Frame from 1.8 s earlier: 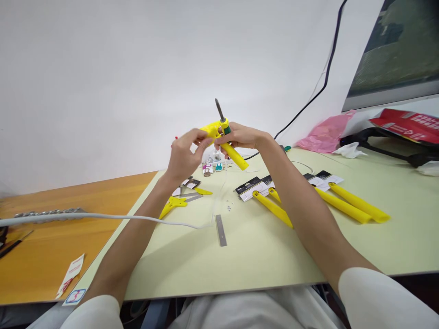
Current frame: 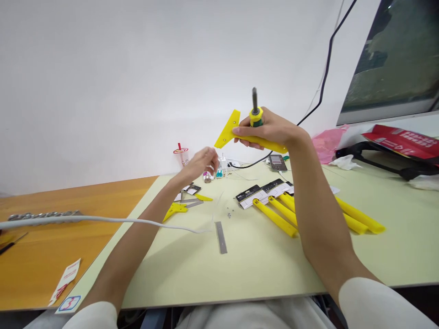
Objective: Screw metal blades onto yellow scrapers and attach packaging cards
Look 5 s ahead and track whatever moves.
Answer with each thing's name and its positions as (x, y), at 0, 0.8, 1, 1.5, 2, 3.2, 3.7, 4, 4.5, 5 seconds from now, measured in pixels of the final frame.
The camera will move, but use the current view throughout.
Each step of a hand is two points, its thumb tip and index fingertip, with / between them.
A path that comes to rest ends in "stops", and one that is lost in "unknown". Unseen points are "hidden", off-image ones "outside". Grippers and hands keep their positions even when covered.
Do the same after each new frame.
yellow scraper: (246, 138) (249, 132) (252, 128) (246, 134) (234, 140) (231, 142) (232, 142) (232, 141) (223, 133) (213, 142)
green and yellow screwdriver: (256, 113) (269, 105) (274, 102) (258, 114) (236, 123) (231, 128) (231, 129) (233, 126) (234, 114) (225, 128)
metal scraper blade: (221, 238) (219, 227) (217, 188) (198, 130) (202, 129) (212, 123) (213, 121) (217, 117) (209, 107) (204, 113)
left hand: (221, 153)/(217, 162) (227, 237)/(229, 228) (225, 179)/(233, 175) (198, 109)/(204, 109) (205, 107)/(215, 105) (217, 106)/(230, 112) (217, 108)/(234, 117) (220, 112)/(232, 119) (211, 112)/(209, 110) (205, 118)/(201, 116)
right hand: (232, 134)/(243, 140) (235, 126)/(247, 135) (239, 121)/(249, 132) (233, 128)/(243, 140) (219, 135)/(231, 145) (217, 140)/(231, 147) (217, 141)/(229, 149) (215, 138)/(230, 147) (209, 113)/(216, 134) (202, 120)/(206, 139)

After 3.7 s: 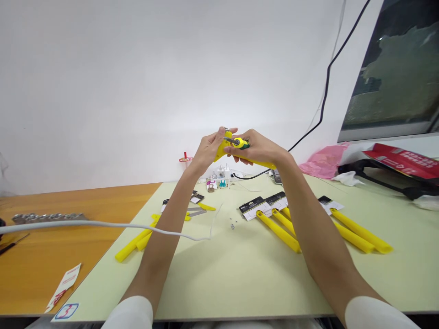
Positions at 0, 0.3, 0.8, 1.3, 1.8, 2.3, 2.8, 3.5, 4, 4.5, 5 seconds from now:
yellow scraper: (239, 154) (238, 154) (231, 146) (220, 153) (220, 153) (220, 153) (220, 153) (220, 152) (220, 154) stops
green and yellow screwdriver: (238, 143) (240, 140) (242, 129) (233, 141) (234, 143) (232, 145) (232, 144) (233, 143) (233, 145) (235, 144) (236, 142)
metal scraper blade: (222, 134) (225, 131) (219, 122) (213, 127) stops
left hand: (226, 124)/(241, 132) (229, 127)/(239, 134) (221, 127)/(218, 124) (215, 131)/(211, 129) (212, 129)/(211, 129) (208, 127)/(205, 132) (207, 128)/(204, 131) (212, 127)/(205, 132) (208, 127)/(202, 134) (208, 130)/(207, 132) (211, 131)/(209, 131)
right hand: (224, 152)/(236, 160) (223, 149)/(236, 158) (219, 128)/(224, 146) (212, 133)/(213, 150) (213, 136)/(213, 151) (211, 137)/(212, 152) (210, 137)/(212, 151) (211, 136)/(212, 151) stops

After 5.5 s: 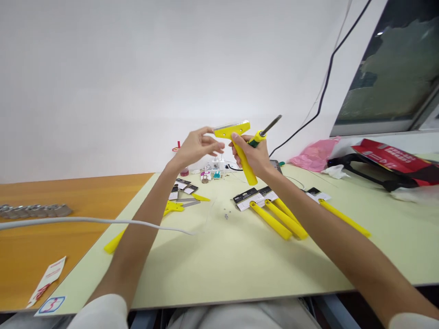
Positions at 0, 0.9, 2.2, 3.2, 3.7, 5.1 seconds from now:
yellow scraper: (241, 153) (259, 202) (255, 207) (253, 216) (253, 213) (253, 209)
green and yellow screwdriver: (259, 137) (278, 190) (271, 189) (257, 193) (261, 190) (267, 196)
metal scraper blade: (232, 125) (251, 175) (245, 179) (233, 191) (235, 188) (239, 183)
left hand: (227, 146)/(222, 137) (233, 203)/(232, 203) (243, 186)/(240, 181) (230, 205)/(230, 204) (237, 187)/(235, 185) (240, 168)/(235, 171)
right hand: (232, 130)/(233, 147) (251, 180)/(251, 195) (244, 185)/(244, 197) (232, 200)/(237, 212) (236, 192)/(239, 205) (242, 188)/(241, 203)

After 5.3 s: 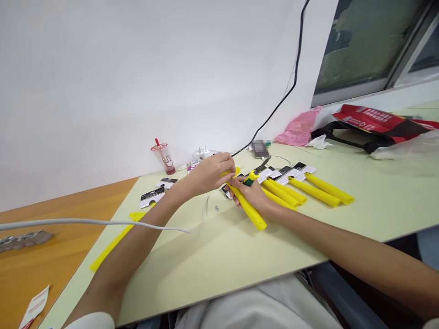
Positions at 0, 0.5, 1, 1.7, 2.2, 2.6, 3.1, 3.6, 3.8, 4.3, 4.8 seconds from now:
yellow scraper: (242, 199) (241, 204) (241, 204) (242, 199) (246, 187) (240, 184) (225, 177) (173, 186) (168, 192) (177, 197) (186, 206)
green and yellow screwdriver: (253, 175) (246, 177) (246, 177) (250, 174) (263, 170) (259, 171) (263, 178) (244, 170) (230, 177) (234, 168) (238, 186)
metal scraper blade: hidden hidden hidden (230, 171) (243, 158) (239, 156) (232, 157) (183, 158) (178, 162) (187, 168) (195, 176)
left hand: (233, 171)/(233, 175) (228, 178)/(227, 182) (227, 180)/(229, 186) (223, 173)/(232, 170) (244, 185)/(241, 166) (244, 189)/(241, 160) (227, 194)/(235, 161) (175, 186)/(169, 158) (171, 197)/(166, 164) (184, 195)/(179, 167) (193, 200)/(188, 175)
right hand: (225, 176)/(229, 190) (219, 184)/(225, 195) (219, 184)/(225, 195) (223, 178)/(228, 189) (237, 164)/(240, 174) (235, 168)/(237, 176) (228, 177)/(224, 181) (223, 176)/(240, 193) (218, 184)/(239, 193) (231, 168)/(241, 172) (230, 185)/(237, 187)

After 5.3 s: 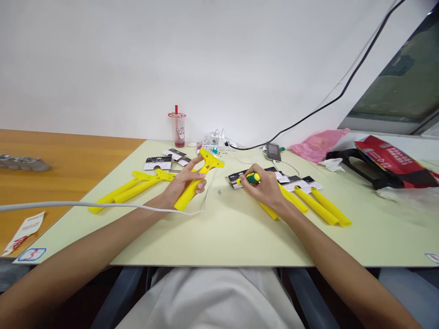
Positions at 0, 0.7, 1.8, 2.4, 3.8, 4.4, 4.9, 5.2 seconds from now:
yellow scraper: (196, 180) (196, 183) (205, 196) (205, 196) (207, 202) (208, 201) (204, 198) (204, 198)
green and yellow screwdriver: (251, 178) (257, 172) (253, 172) (253, 172) (252, 172) (248, 172) (245, 170) (246, 169)
metal scraper blade: (213, 155) (213, 160) (230, 180) (230, 180) (231, 191) (231, 189) (225, 180) (224, 178)
left hand: (206, 176)/(206, 153) (206, 175)/(205, 160) (215, 191)/(222, 179) (216, 191)/(221, 180) (218, 201)/(221, 190) (220, 200)/(221, 188) (217, 193)/(217, 181) (219, 193)/(216, 179)
right hand: (240, 176)/(247, 179) (256, 164)/(261, 171) (251, 162)/(258, 172) (251, 164)/(257, 171) (247, 165)/(258, 162) (244, 172)/(252, 158) (243, 174)/(250, 155) (246, 172)/(255, 156)

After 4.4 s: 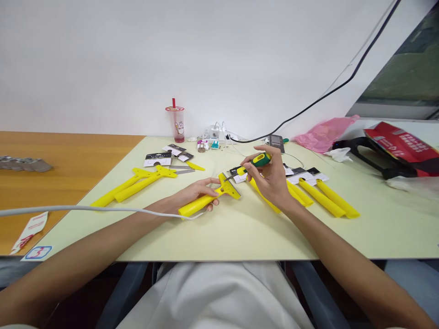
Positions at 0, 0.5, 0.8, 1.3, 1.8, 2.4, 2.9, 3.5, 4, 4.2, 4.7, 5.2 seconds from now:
yellow scraper: (209, 196) (205, 193) (205, 193) (203, 191) (201, 189) stops
green and yellow screwdriver: (250, 165) (247, 163) (247, 163) (246, 162) (242, 164) stops
metal scraper blade: (232, 184) (226, 174) (225, 173) (221, 167) (217, 165) (214, 162) stops
left hand: (221, 195)/(222, 183) (218, 188)/(218, 176) (219, 188)/(217, 174) (216, 184)/(213, 170) (214, 183)/(210, 168) (214, 180)/(207, 165) stops
right hand: (245, 165)/(253, 150) (244, 167)/(251, 148) (247, 165)/(257, 148) (245, 167)/(254, 146) (241, 169)/(248, 156) (241, 168)/(247, 163) (239, 170)/(245, 161) (245, 167)/(252, 159) (247, 162)/(250, 161) (241, 168)/(246, 160) (239, 169)/(244, 160) (244, 161)/(246, 165)

